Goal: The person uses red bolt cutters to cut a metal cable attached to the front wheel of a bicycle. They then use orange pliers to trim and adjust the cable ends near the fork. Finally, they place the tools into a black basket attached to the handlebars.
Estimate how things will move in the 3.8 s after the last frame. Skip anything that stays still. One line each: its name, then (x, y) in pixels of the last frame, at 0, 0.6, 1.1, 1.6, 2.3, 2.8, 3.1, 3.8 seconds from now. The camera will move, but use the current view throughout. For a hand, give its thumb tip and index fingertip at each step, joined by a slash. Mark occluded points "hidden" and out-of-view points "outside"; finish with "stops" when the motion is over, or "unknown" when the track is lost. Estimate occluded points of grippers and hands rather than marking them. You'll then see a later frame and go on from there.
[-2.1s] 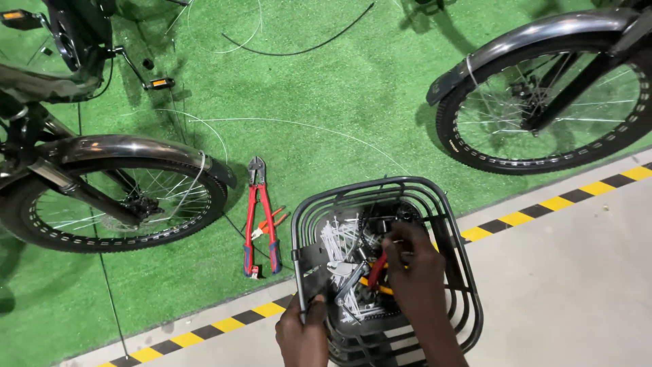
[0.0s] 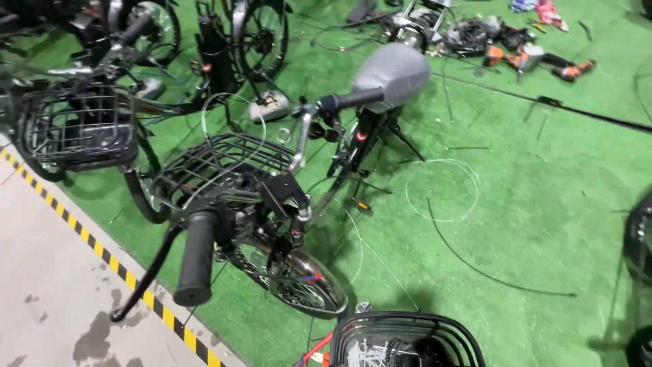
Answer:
black wire basket of tools and parts: hidden (391, 290) (396, 271) (392, 308) (382, 319) (352, 286) stops

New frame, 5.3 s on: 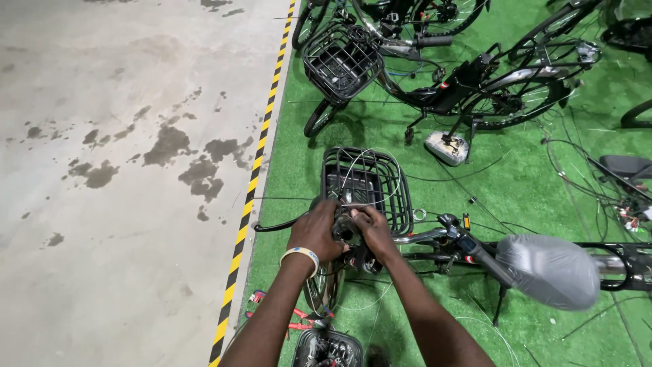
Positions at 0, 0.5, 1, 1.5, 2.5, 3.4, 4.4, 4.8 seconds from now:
thin silver brake cable: (372, 179) (389, 159) (405, 179) (407, 188) (390, 164) (381, 164) (376, 164) (372, 167)
left hand: (345, 247)/(339, 208) (358, 232)/(345, 200) (375, 217)/(343, 202) (377, 210)/(380, 202) (375, 194)/(374, 194) (375, 195)/(375, 192) (377, 196)/(377, 194) (380, 191)/(380, 189)
right hand: (353, 212)/(351, 203) (355, 186)/(359, 157) (388, 168)/(383, 174) (402, 183)/(398, 182) (390, 165)/(388, 165) (398, 162)/(392, 166) (394, 161)/(394, 159) (388, 171)/(389, 166)

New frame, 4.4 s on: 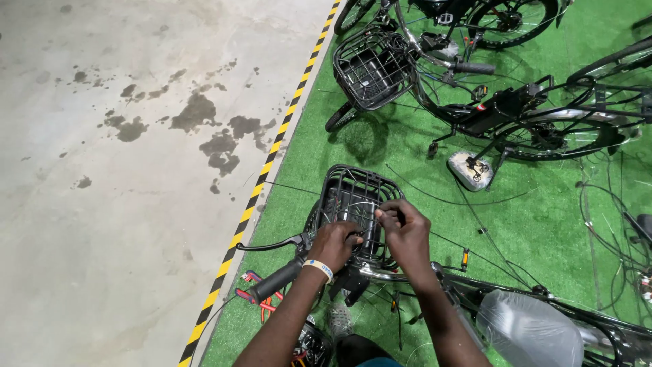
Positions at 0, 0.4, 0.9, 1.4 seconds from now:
thin silver brake cable: (365, 204) (360, 206) (354, 211) (339, 203)
right hand: (379, 211)/(379, 210) (373, 217)/(375, 213) (368, 214)/(360, 210) (350, 214)/(350, 207)

